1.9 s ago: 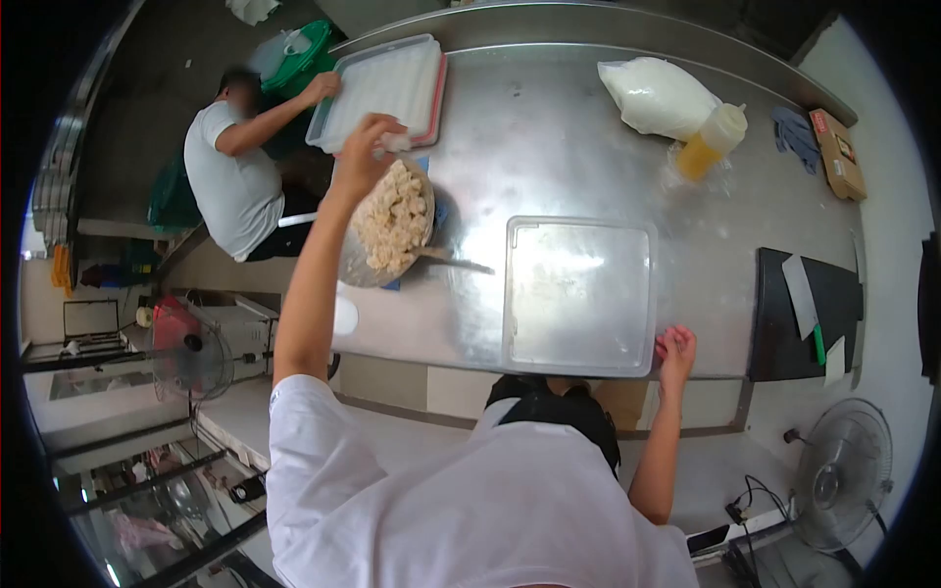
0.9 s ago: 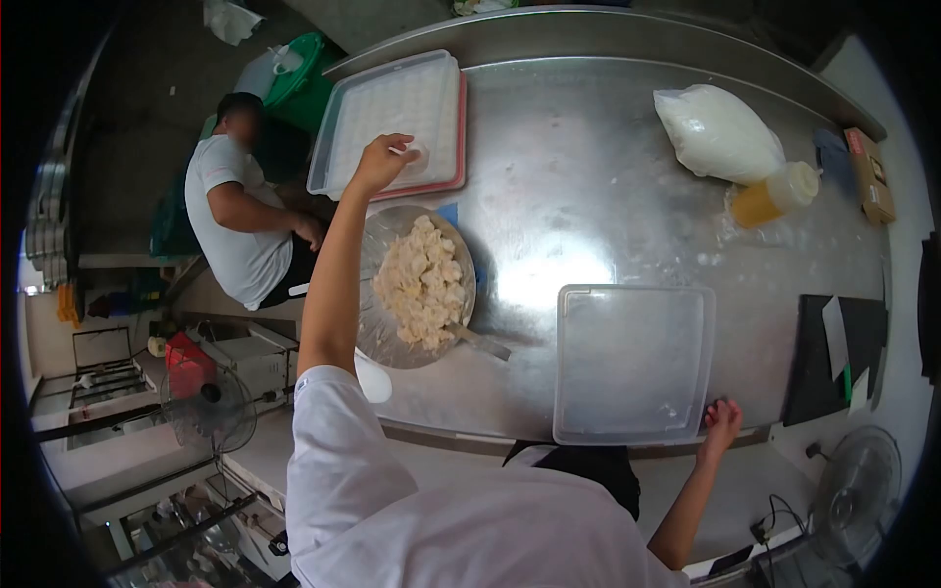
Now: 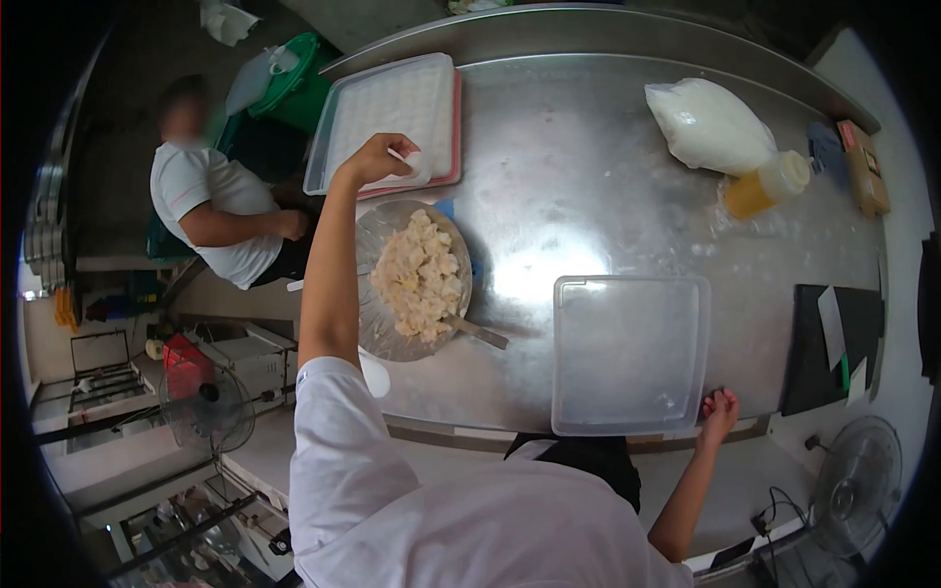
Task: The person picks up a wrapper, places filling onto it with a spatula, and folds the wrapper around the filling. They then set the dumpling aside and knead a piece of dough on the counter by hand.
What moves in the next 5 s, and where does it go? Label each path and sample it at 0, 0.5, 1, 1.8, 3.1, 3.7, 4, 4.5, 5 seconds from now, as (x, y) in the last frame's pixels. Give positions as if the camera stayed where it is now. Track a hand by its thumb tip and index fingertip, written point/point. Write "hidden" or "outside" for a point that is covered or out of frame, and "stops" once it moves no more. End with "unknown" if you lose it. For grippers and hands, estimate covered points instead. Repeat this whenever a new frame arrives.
clear plastic container lid: (629, 354) (629, 354) (628, 338) (572, 199) stops
squeeze bottle of yellow oil: (765, 185) (765, 185) (765, 185) (765, 185) (831, 208) (827, 217) stops
plastic bag of white dough: (709, 126) (709, 126) (709, 126) (709, 126) (709, 126) (709, 126) (709, 126) (722, 136) (758, 179)
left hand: (408, 167)/(416, 149) (396, 151)/(405, 136) (629, 353)/(639, 333) (734, 362)/(738, 336) (843, 234)/(827, 195) (777, 302)/(771, 302) (780, 298)/(774, 295) (740, 103)/(710, 66) (765, 218)/(765, 177)

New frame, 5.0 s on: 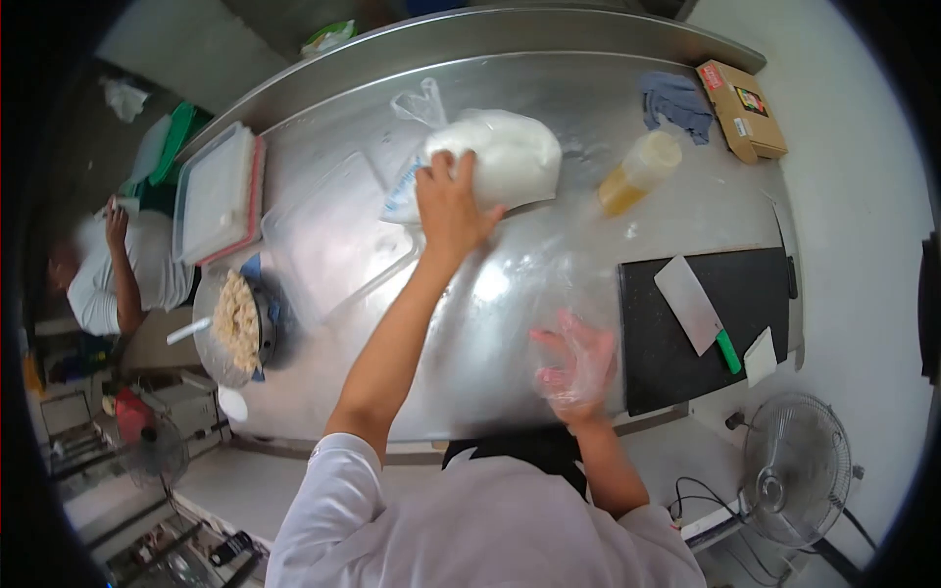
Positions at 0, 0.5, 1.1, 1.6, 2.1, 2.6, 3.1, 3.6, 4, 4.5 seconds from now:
plastic bag of white dough: (490, 162) (521, 298) (539, 319) (526, 335) (487, 431) (524, 432) (545, 335) (540, 331) (532, 327) (531, 320)
left hand: (497, 203)/(472, 160) (527, 274)/(493, 243) (540, 333)/(503, 323) (622, 359)/(610, 328) (528, 367)/(514, 358) (591, 431)/(592, 415) (553, 430)/(561, 413) (549, 329)/(481, 308) (547, 343)/(483, 297) (556, 358)/(486, 298)
right hand: (545, 364)/(596, 306) (559, 500)/(597, 414) (581, 473)/(652, 460) (635, 484)/(661, 426) (504, 516)/(512, 485) (529, 469)/(513, 455) (599, 385)/(611, 360) (599, 392)/(591, 351) (571, 411)/(564, 362) (575, 406)/(545, 371)

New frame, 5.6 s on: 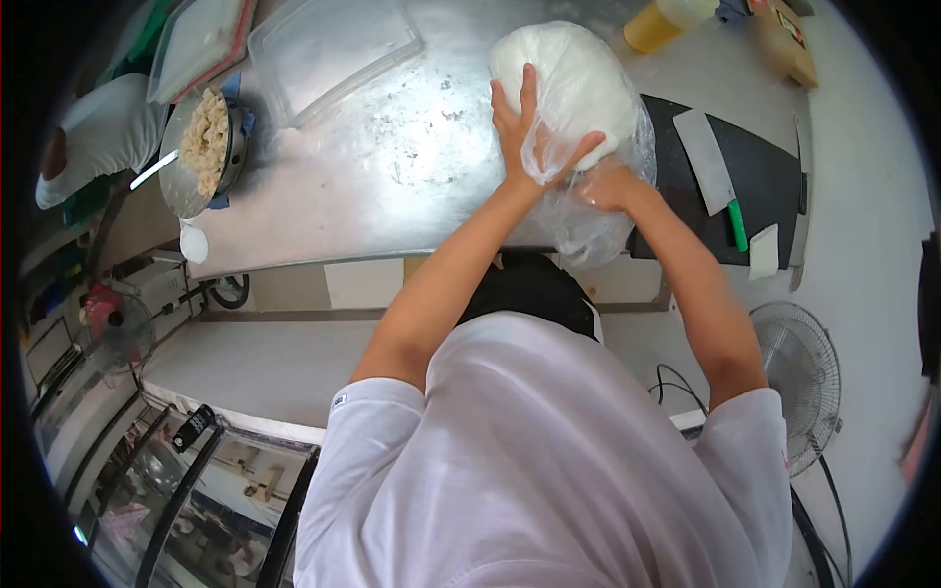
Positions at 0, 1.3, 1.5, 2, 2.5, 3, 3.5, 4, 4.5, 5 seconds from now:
plastic bag of white dough: (569, 100) (570, 108) (559, 114) (562, 109) (562, 109) (574, 97) (572, 85) (572, 80) (570, 85) (566, 92)
lump of white dough: hidden hidden (603, 180) (441, 142) (428, 172) stops
left hand: (599, 138)/(524, 68) (586, 134)/(522, 54) (579, 142)/(515, 61) (377, 163)/(410, 137) (418, 179)/(405, 153) (572, 165)/(577, 95) (575, 167)/(590, 95) (583, 157)/(584, 81) (577, 160)/(586, 95) (440, 115)/(430, 82)
right hand: (567, 185)/(573, 155) (528, 218)/(536, 190) (598, 195)/(610, 170) (440, 134)/(455, 106) (657, 218)/(677, 155) (584, 202)/(600, 160) (589, 191)/(585, 150) (563, 190)/(575, 178) (550, 154)/(558, 143) (573, 177)/(587, 158)

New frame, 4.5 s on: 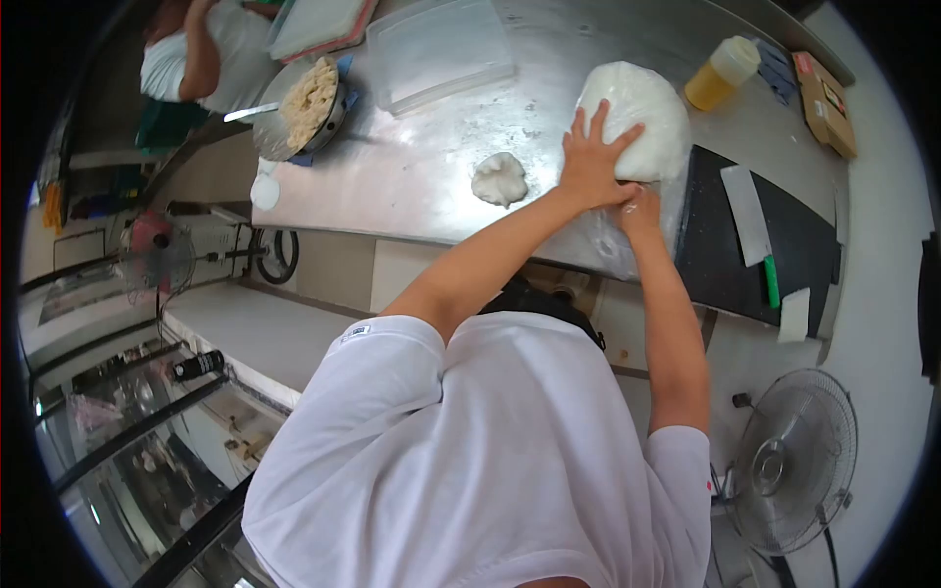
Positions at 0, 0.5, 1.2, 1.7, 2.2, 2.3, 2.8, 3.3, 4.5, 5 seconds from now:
plastic bag of white dough: (634, 123) (629, 121) (629, 121) (636, 120) (623, 113) (632, 119) (640, 148) (637, 135) (631, 90) (627, 51)
small piece of white dough: hidden (655, 189) (518, 156) (518, 156) (518, 156) (518, 156) (518, 156) (518, 156) (518, 156) hidden
left hand: (632, 183)/(645, 126) (526, 117)/(523, 89) (468, 153)/(456, 131) (641, 166)/(655, 154) (624, 172)/(624, 149) (607, 173)/(569, 140) (621, 112)/(616, 92) (699, 144)/(704, 133) (646, 118)/(574, 70) (600, 99)/(569, 53)
right hand: (609, 184)/(618, 177) (627, 180)/(640, 169) (532, 175)/(582, 125) (678, 264)/(732, 238) (595, 130)/(599, 112) (598, 128)/(602, 115) (666, 74)/(667, 69) (680, 182)/(648, 167) (658, 106)/(678, 99) (660, 116)/(726, 97)

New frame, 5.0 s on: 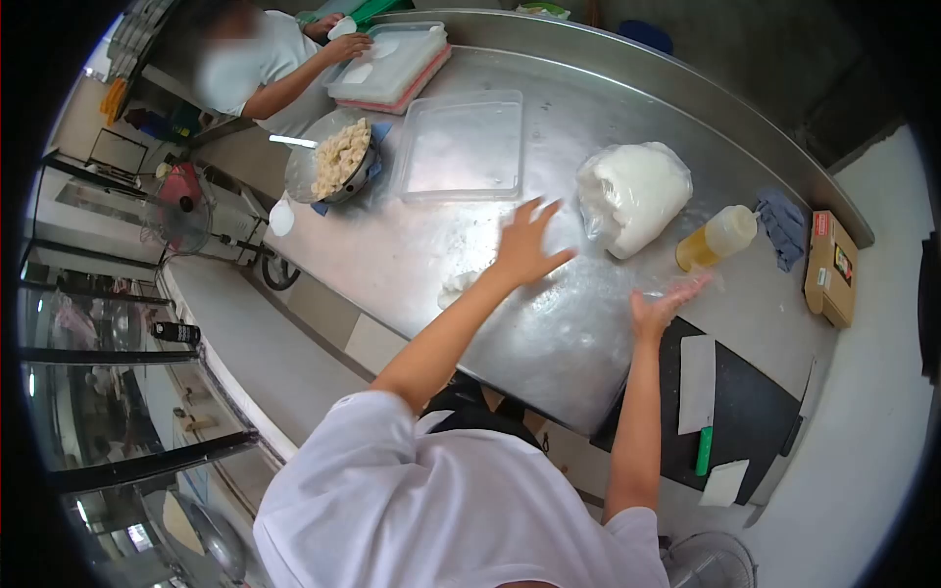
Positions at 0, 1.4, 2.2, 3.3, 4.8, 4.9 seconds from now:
squeeze bottle of yellow oil: (716, 240) (497, 380) (667, 281) (658, 270) stops
lump of white dough: (456, 288) (411, 263) (479, 312) (479, 312) (518, 287) (518, 288)
left hand: (573, 253)/(560, 199) (411, 250)/(411, 244) (428, 257)/(440, 245) (456, 428)/(459, 408) (543, 285)/(545, 224) (544, 280)/(544, 221)
right hand: (633, 277)/(705, 271) (480, 385)/(505, 364) (650, 259)/(699, 270) (458, 422)/(548, 388) (539, 247)/(537, 221) (496, 232)/(521, 213)

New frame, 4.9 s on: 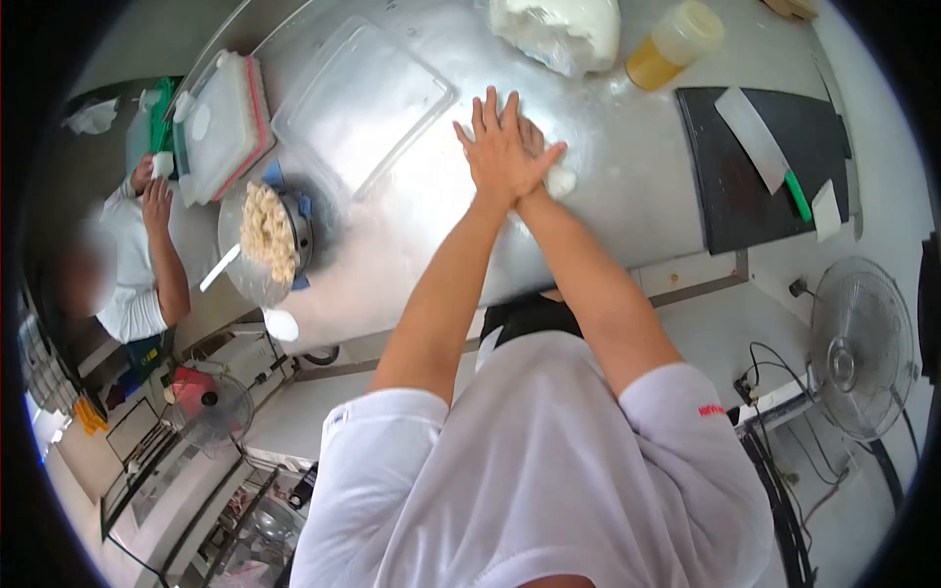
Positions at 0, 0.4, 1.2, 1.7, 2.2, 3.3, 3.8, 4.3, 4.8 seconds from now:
lump of white dough: (547, 175) (549, 209) (548, 165) (602, 205) (539, 209) (540, 221) (553, 230) (539, 209) (558, 211)
left hand: (563, 147)/(509, 93) (577, 202)/(542, 153) (529, 139)/(509, 123) (602, 241)/(592, 210) (572, 263)/(571, 222) (610, 336)/(615, 330) (580, 203)/(562, 154) (558, 160)/(534, 111) (570, 219)/(531, 161)
right hand: (476, 144)/(478, 106) (485, 200)/(491, 156) (482, 181)/(486, 158) (633, 175)/(621, 159) (517, 169)/(514, 155) (514, 155)/(516, 144) (524, 192)/(529, 173) (499, 146)/(504, 125) (503, 206)/(505, 184)

